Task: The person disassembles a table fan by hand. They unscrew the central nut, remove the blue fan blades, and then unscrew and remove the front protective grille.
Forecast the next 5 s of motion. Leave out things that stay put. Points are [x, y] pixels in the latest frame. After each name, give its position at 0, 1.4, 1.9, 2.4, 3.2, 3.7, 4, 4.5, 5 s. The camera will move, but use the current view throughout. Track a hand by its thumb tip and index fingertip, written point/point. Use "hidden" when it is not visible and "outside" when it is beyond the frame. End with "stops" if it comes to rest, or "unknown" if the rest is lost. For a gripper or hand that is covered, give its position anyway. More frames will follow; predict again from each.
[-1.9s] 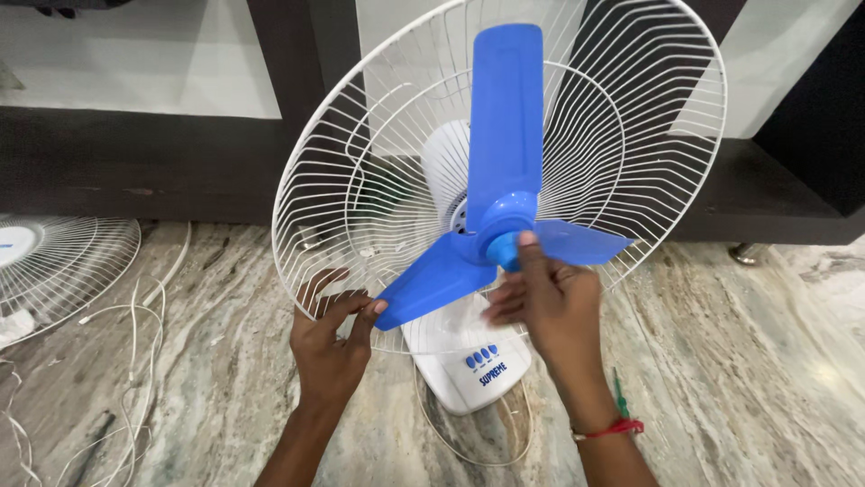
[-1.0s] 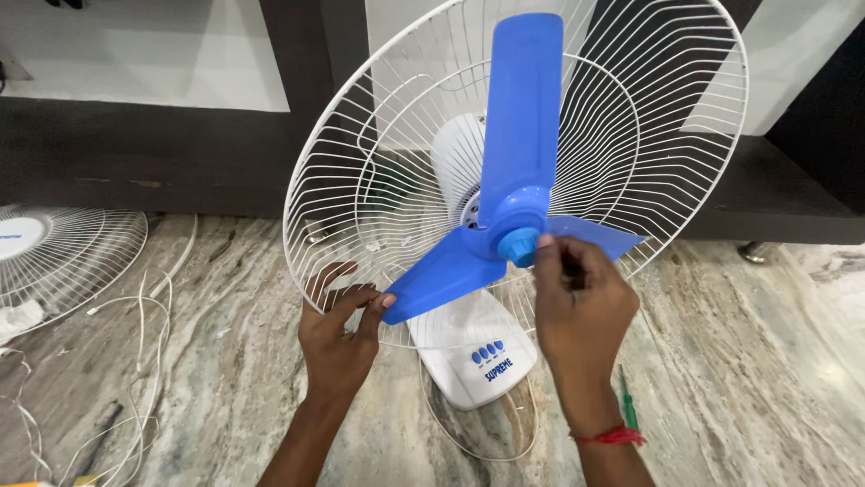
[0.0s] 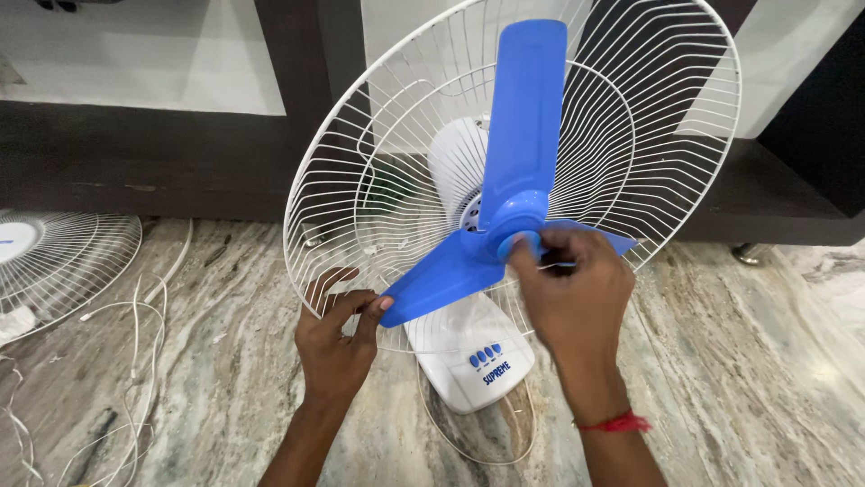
right hand: [521, 239]/[541, 234] [486, 260]/[544, 215] [524, 229]/[515, 257] [497, 260]/[529, 228] [513, 251]/[555, 230] [539, 230]/[521, 263] [498, 266]/[541, 228] [541, 249]/[511, 281] [492, 255]/[519, 234]

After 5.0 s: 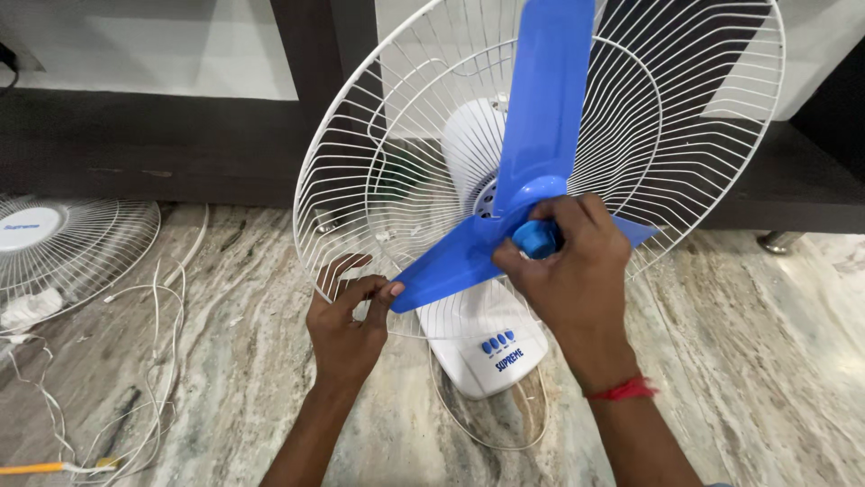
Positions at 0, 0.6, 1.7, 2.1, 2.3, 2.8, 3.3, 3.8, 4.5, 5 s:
right hand: [506, 243]/[535, 221] [559, 216]/[540, 230] [548, 216]/[542, 230] [537, 267]/[565, 244] [507, 250]/[526, 218] [541, 254]/[517, 272] [515, 238]/[544, 220] [517, 260]/[550, 253] [514, 259]/[563, 227] [530, 240]/[569, 214]

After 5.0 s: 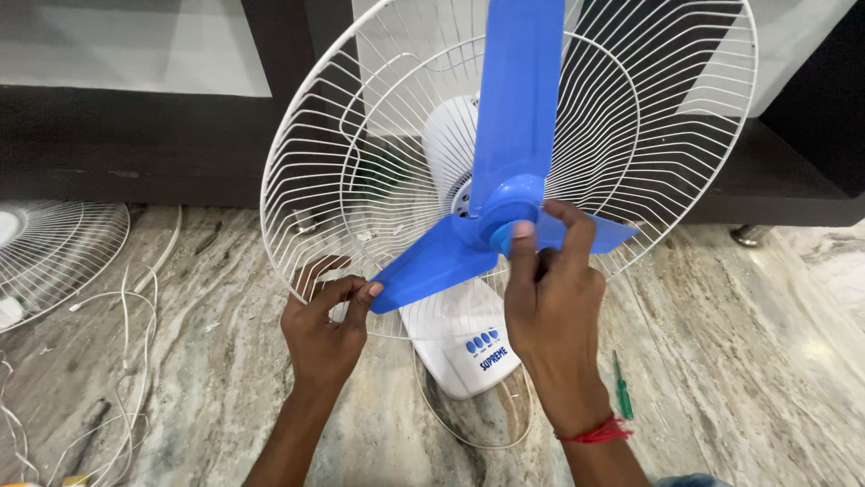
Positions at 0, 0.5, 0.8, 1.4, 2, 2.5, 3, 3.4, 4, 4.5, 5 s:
blue plastic fan nut: [510, 239] [510, 240] [514, 240] [525, 238] [518, 240] [509, 244] [521, 240] [519, 242] [513, 256] [535, 244] [580, 294]
white table fan with blue blades: [485, 208] [486, 209] [485, 206] [489, 207] [487, 207] [486, 208] [489, 206] [487, 208] [486, 215] [498, 209] [524, 236]
left hand: [380, 287]/[366, 283] [378, 285]/[366, 280] [378, 285]/[365, 282] [380, 284]/[366, 280] [379, 285]/[366, 281] [379, 286]/[365, 280] [379, 283]/[366, 279] [378, 282]/[365, 280] [378, 281]/[364, 280] [391, 298]/[381, 293] [421, 350]/[412, 345]
right hand: [509, 236]/[548, 209] [512, 224]/[539, 215] [481, 222]/[539, 183] [497, 231]/[549, 200] [489, 228]/[555, 179] [514, 220]/[538, 219] [511, 263]/[554, 225] [489, 237]/[523, 234] [535, 246]/[496, 257] [494, 235]/[531, 232] [545, 283]/[582, 271]

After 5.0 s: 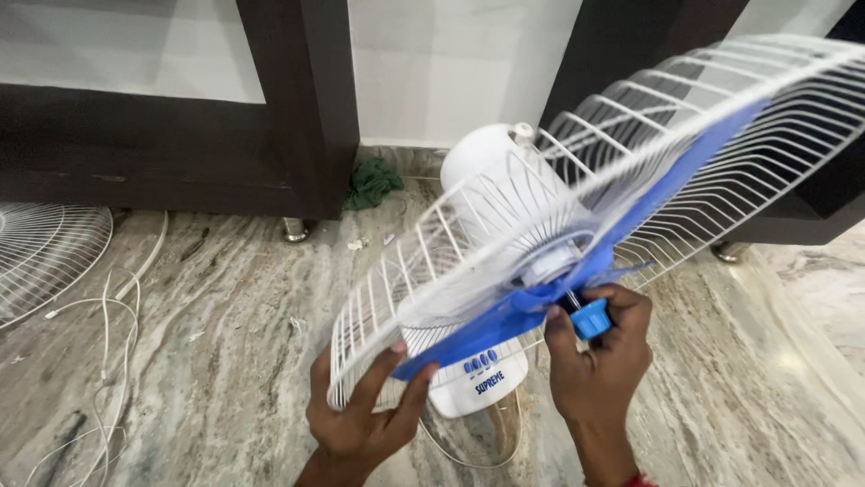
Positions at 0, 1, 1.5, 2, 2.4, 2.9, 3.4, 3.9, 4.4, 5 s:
blue plastic fan nut: [591, 318] [650, 431] [624, 404] [557, 307] [556, 289] [542, 287] [550, 291] [556, 287] [549, 287] [543, 287]
white table fan with blue blades: [538, 257] [591, 344] [578, 329] [519, 258] [504, 245] stops
left hand: [430, 371]/[422, 367] [404, 425]/[417, 408] [416, 423]/[402, 394] [395, 347]/[381, 336] stops
right hand: [556, 305]/[593, 294] [648, 400]/[644, 386] [648, 384]/[633, 378] [584, 277]/[544, 287] [537, 276]/[565, 258] [567, 276]/[525, 306] [524, 296]/[552, 264] [516, 297]/[564, 250] [574, 282]/[518, 324] [548, 268]/[542, 282]

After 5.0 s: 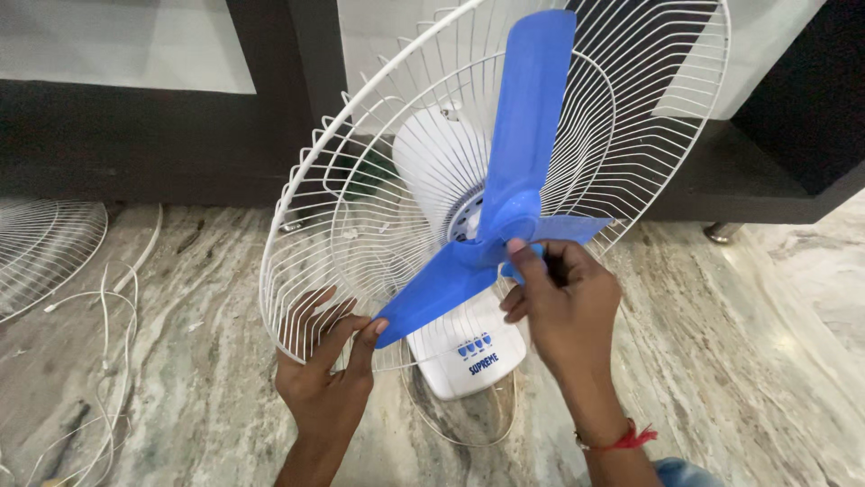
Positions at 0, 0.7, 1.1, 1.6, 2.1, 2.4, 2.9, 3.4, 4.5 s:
blue plastic fan nut: [519, 264] [514, 260] [511, 271] [513, 279] [525, 288] [532, 268] [536, 261] [540, 277] [495, 254]
white table fan with blue blades: [482, 225] [474, 222] [477, 226] [477, 232] [486, 238] [489, 226] [492, 221] [496, 228] [448, 214]
left hand: [378, 323]/[364, 314] [374, 321]/[362, 314] [375, 320]/[361, 312] [374, 320]/[358, 312] [373, 320]/[356, 311] [381, 324]/[367, 316] [380, 324]/[370, 316] [378, 322]/[366, 314] [299, 301]/[289, 297]
right hand: [522, 244]/[519, 259] [492, 277]/[507, 232] [511, 244]/[499, 251] [515, 259]/[501, 262] [545, 306]/[530, 273] [492, 294]/[520, 261] [507, 262]/[512, 241] [558, 246]/[531, 249] [465, 240]/[486, 266]

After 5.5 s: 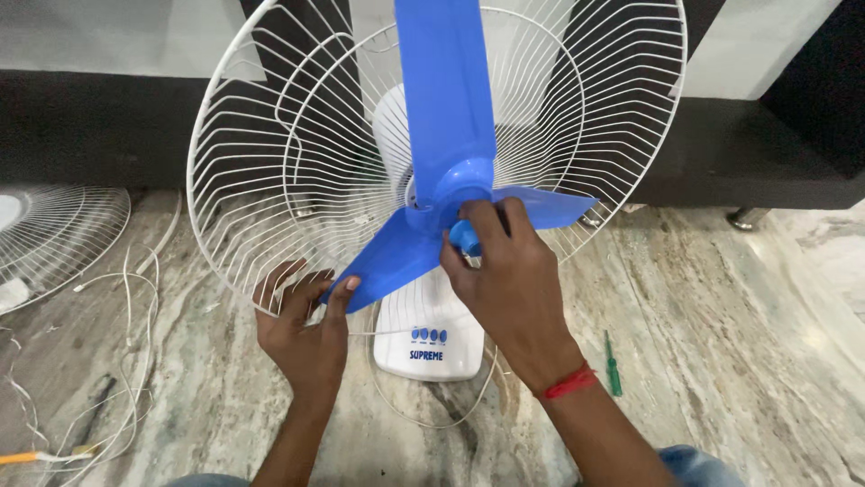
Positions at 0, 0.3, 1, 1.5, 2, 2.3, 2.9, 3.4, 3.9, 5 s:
blue plastic fan nut: [465, 237] [464, 240] [473, 238] [468, 269] [508, 412] [513, 311] [532, 312] [553, 341] [554, 360] [548, 364]
left hand: [353, 282]/[333, 281] [349, 280]/[331, 281] [351, 276]/[334, 276] [354, 277]/[335, 278] [360, 279]/[339, 281] [361, 281]/[342, 283] [359, 282]/[339, 282] [364, 287]/[341, 279] stops
right hand: [442, 236]/[467, 208] [470, 213]/[461, 238] [458, 293]/[484, 247] [472, 250]/[461, 269] [508, 318]/[470, 325] [543, 290]/[505, 284] [516, 338]/[529, 280] [552, 357]/[549, 324] [556, 371]/[556, 348] [548, 368]/[553, 334]

